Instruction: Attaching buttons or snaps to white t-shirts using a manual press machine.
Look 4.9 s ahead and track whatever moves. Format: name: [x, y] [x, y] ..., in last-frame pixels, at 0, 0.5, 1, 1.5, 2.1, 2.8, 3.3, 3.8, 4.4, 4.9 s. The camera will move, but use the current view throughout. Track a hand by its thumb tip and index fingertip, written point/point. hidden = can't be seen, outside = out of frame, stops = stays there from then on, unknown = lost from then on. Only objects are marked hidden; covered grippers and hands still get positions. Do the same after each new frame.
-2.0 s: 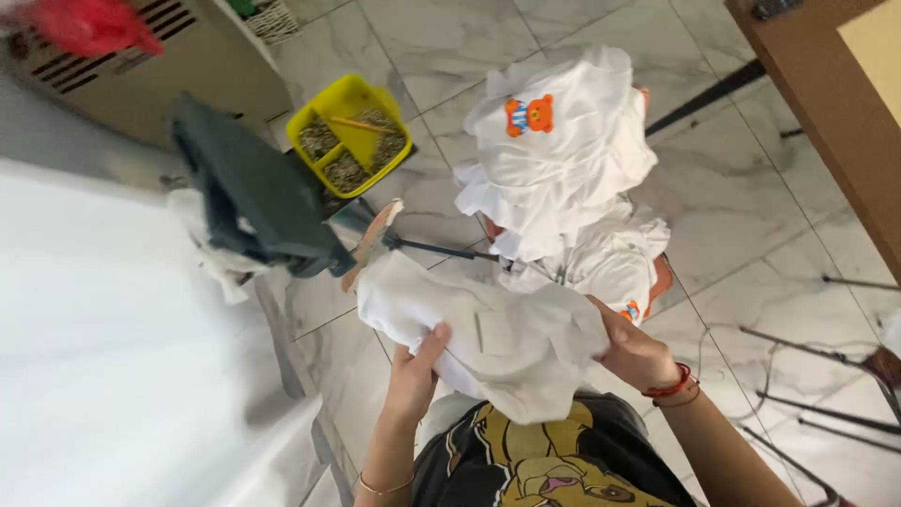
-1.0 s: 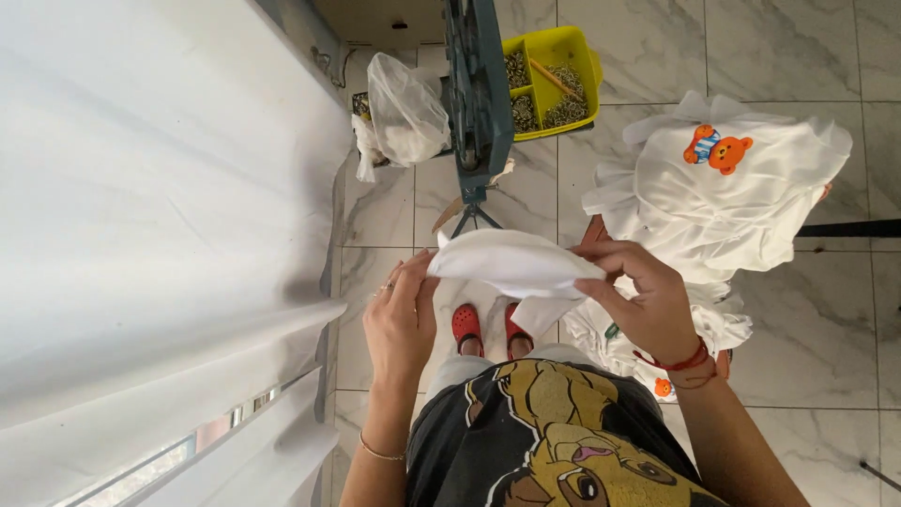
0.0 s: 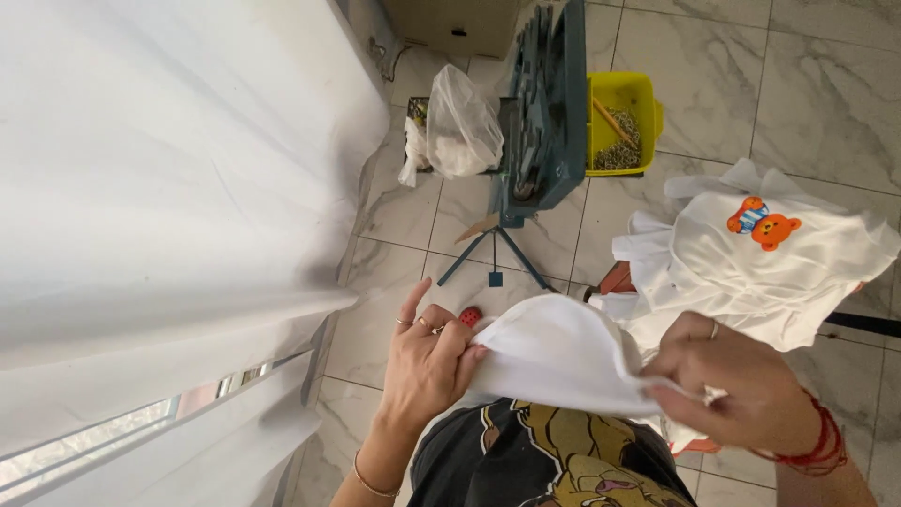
small white t-shirt: [560, 358] [541, 268] [527, 258] [543, 259] [547, 258] [546, 285] [541, 283] [544, 276] [555, 291] [523, 264]
left hand: [481, 343]/[464, 343] [495, 290]/[484, 300] [543, 299]/[537, 294] [564, 298]/[549, 288] [560, 297]/[542, 283] [523, 291]/[533, 283] [505, 294]/[516, 284] [506, 293]/[521, 286] [549, 294]/[541, 292] [562, 266]/[556, 266]
right hand: [649, 390]/[688, 406] [585, 274]/[592, 306] [554, 288]/[555, 285] [566, 288]/[580, 281] [574, 282]/[570, 274] [602, 310]/[574, 275] [602, 268]/[601, 264] [603, 250]/[625, 236] [576, 273]/[572, 255] [578, 267]/[578, 250]

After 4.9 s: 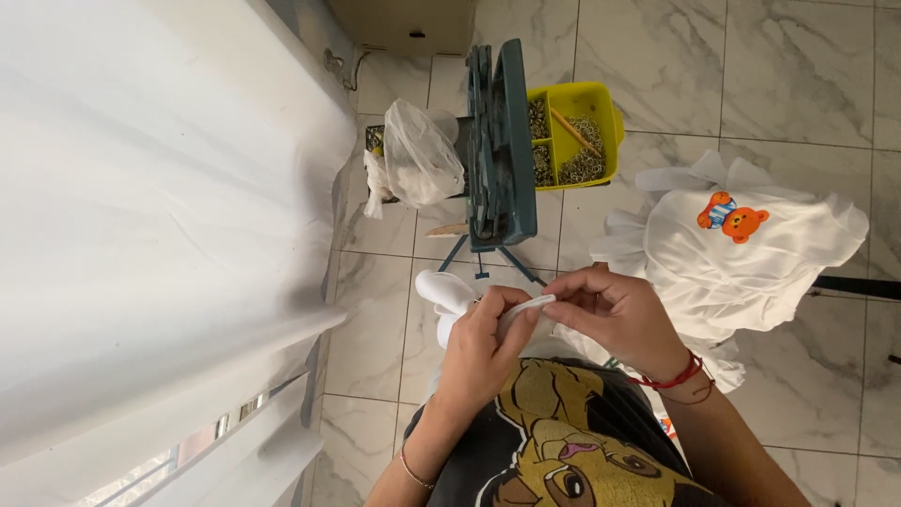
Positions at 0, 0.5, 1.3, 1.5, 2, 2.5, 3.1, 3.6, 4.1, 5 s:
small white t-shirt: [493, 310] [494, 308] [453, 310] [456, 307] [464, 309] [469, 321] [465, 317] [461, 312] [462, 310] [474, 303]
left hand: [531, 312]/[526, 309] [503, 304]/[504, 307] [464, 300]/[469, 303] [467, 302]/[472, 305] [476, 304]/[481, 307] [479, 314]/[481, 313] [476, 311]/[480, 307] [472, 307]/[477, 305] [477, 304]/[480, 299] [494, 314]/[483, 306]
right hand: [548, 308]/[548, 288] [537, 121]/[538, 126] [528, 115]/[529, 110] [509, 188]/[511, 192] [501, 254]/[502, 243] [576, 155]/[585, 156] [555, 172]/[553, 166] [486, 245]/[496, 225] [492, 284]/[486, 277] [492, 308]/[484, 302]

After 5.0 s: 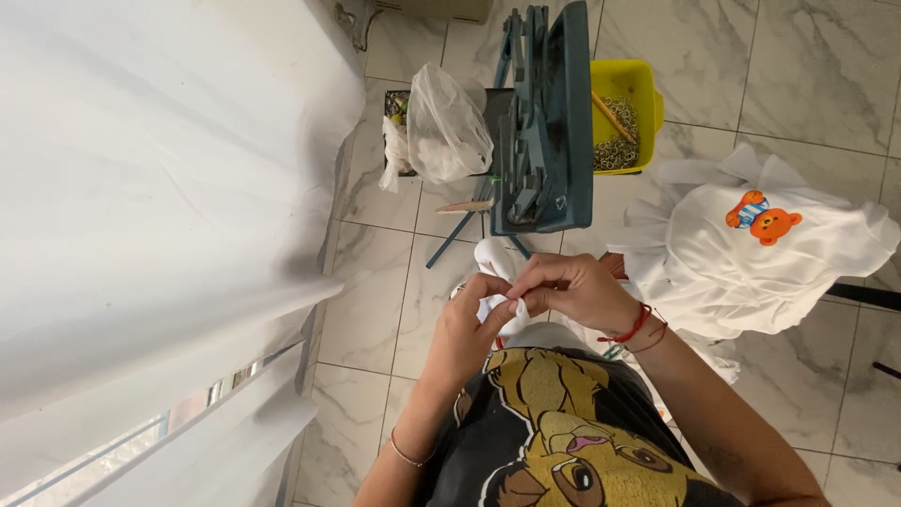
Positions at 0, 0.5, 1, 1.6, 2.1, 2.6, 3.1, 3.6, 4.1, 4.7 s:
small white t-shirt: [498, 289] [483, 269] [498, 250] [492, 246] [487, 240] [477, 229] [522, 275] [488, 249] [489, 264] [488, 257]
left hand: [520, 303]/[508, 293] [508, 281]/[508, 282] [489, 223]/[490, 229] [491, 222]/[488, 228] [488, 225]/[485, 232] [509, 250]/[495, 252] [535, 269]/[533, 267] [522, 267]/[520, 266] [516, 261]/[515, 260] [523, 261]/[524, 261]
right hand: [517, 296]/[509, 289] [520, 285]/[515, 275] [541, 236]/[539, 240] [522, 221]/[529, 236] [529, 243]/[534, 235] [526, 244]/[528, 235] [596, 136]/[595, 137] [575, 84]/[575, 94] [527, 220]/[534, 217] [583, 148]/[586, 143]

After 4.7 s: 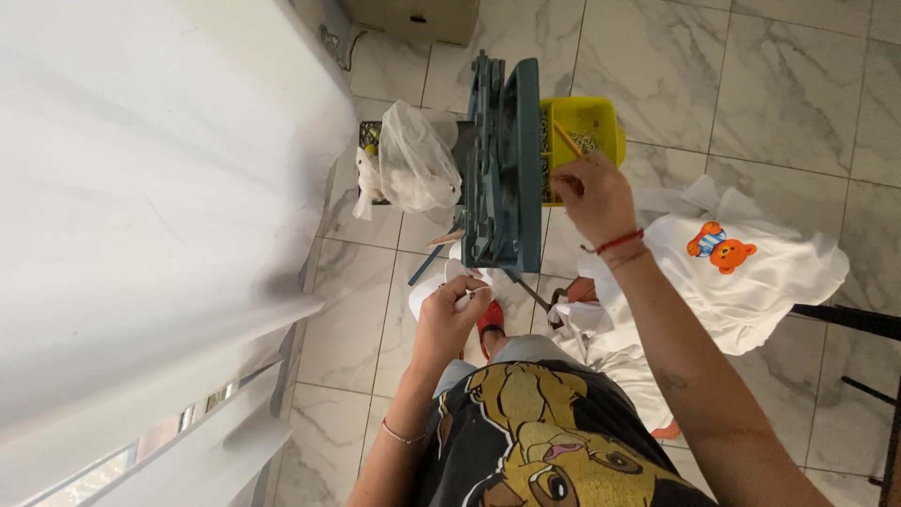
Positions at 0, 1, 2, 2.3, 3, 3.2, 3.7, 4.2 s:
small white t-shirt: [453, 287] [441, 288] [433, 285] [434, 285] [460, 268] [454, 263] [449, 277] [447, 281]
left hand: [487, 292]/[489, 291] [479, 292]/[482, 290] [469, 296]/[473, 292] [469, 298]/[473, 292] [460, 258]/[466, 259] [457, 256]/[460, 259] [463, 256]/[462, 259] [456, 260]/[459, 263]
right hand: [549, 180]/[552, 175] [573, 168]/[574, 165] [478, 235]/[472, 232] [470, 239]/[461, 238] [482, 254]/[482, 241] [478, 249]/[479, 236] [482, 245]/[482, 226] [487, 265]/[477, 260]

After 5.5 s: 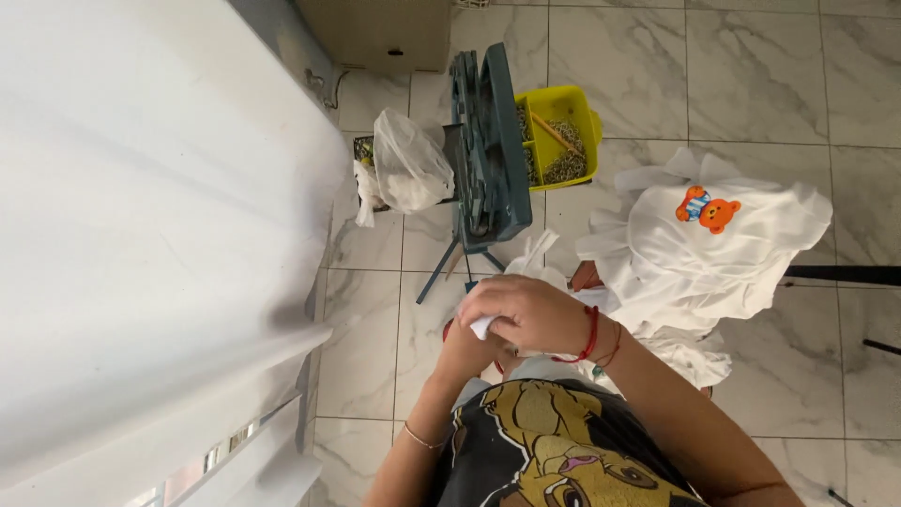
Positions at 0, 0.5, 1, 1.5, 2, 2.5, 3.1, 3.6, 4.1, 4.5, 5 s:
small white t-shirt: [510, 296] [490, 304] [457, 297] [456, 313] [448, 295] [446, 297] [446, 296] [432, 292] [432, 293] [423, 295] [436, 314]
left hand: [517, 339]/[504, 299] [467, 301]/[493, 299] [478, 298]/[462, 288] [468, 319]/[455, 306] [468, 304]/[454, 293] [468, 301]/[456, 291] [466, 300]/[450, 291] [462, 290]/[452, 290] [459, 293]/[451, 293] [453, 290]/[451, 295] [416, 359]/[397, 351]
right hand: [479, 323]/[463, 324] [522, 162]/[523, 166] [504, 223]/[508, 250] [486, 246]/[481, 233] [548, 169]/[555, 159] [546, 166]/[551, 162] [556, 151]/[550, 148] [494, 209]/[491, 207] [483, 224]/[483, 227] [484, 254]/[486, 261] [470, 303]/[469, 308]

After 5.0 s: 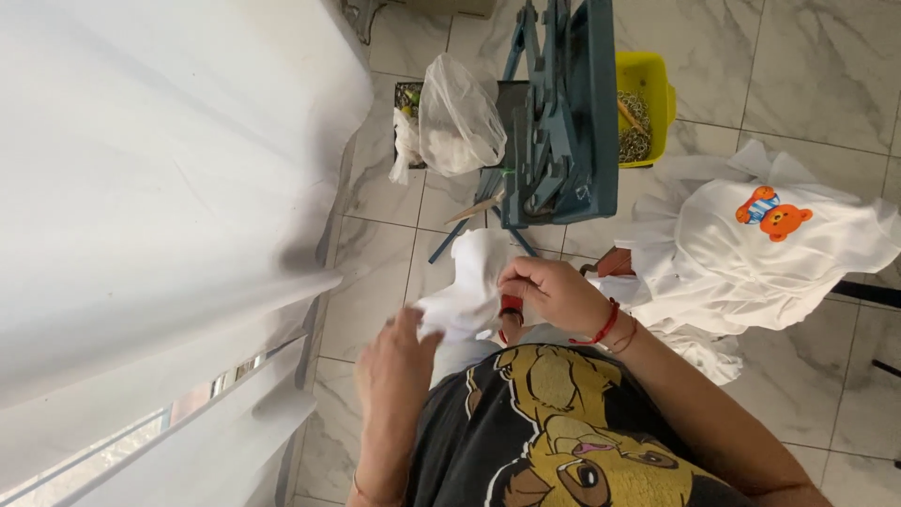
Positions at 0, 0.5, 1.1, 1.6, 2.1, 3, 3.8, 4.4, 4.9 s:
small white t-shirt: [467, 290] [499, 275] [491, 258] [492, 253] [488, 254] [489, 256] [488, 255] [485, 252] [484, 267]
left hand: [440, 334]/[421, 323] [516, 250]/[511, 245] [506, 224]/[505, 226] [501, 220]/[504, 221] [491, 223]/[495, 226] [507, 233]/[506, 232] [503, 221]/[502, 224] [498, 224]/[497, 227] [505, 233]/[504, 233]
right hand: [505, 285]/[503, 289] [525, 236]/[523, 232] [520, 205]/[528, 198] [523, 191]/[531, 199] [516, 192]/[524, 202] [515, 219]/[517, 202] [505, 215]/[509, 202] [538, 192]/[541, 185] [507, 191]/[514, 183]

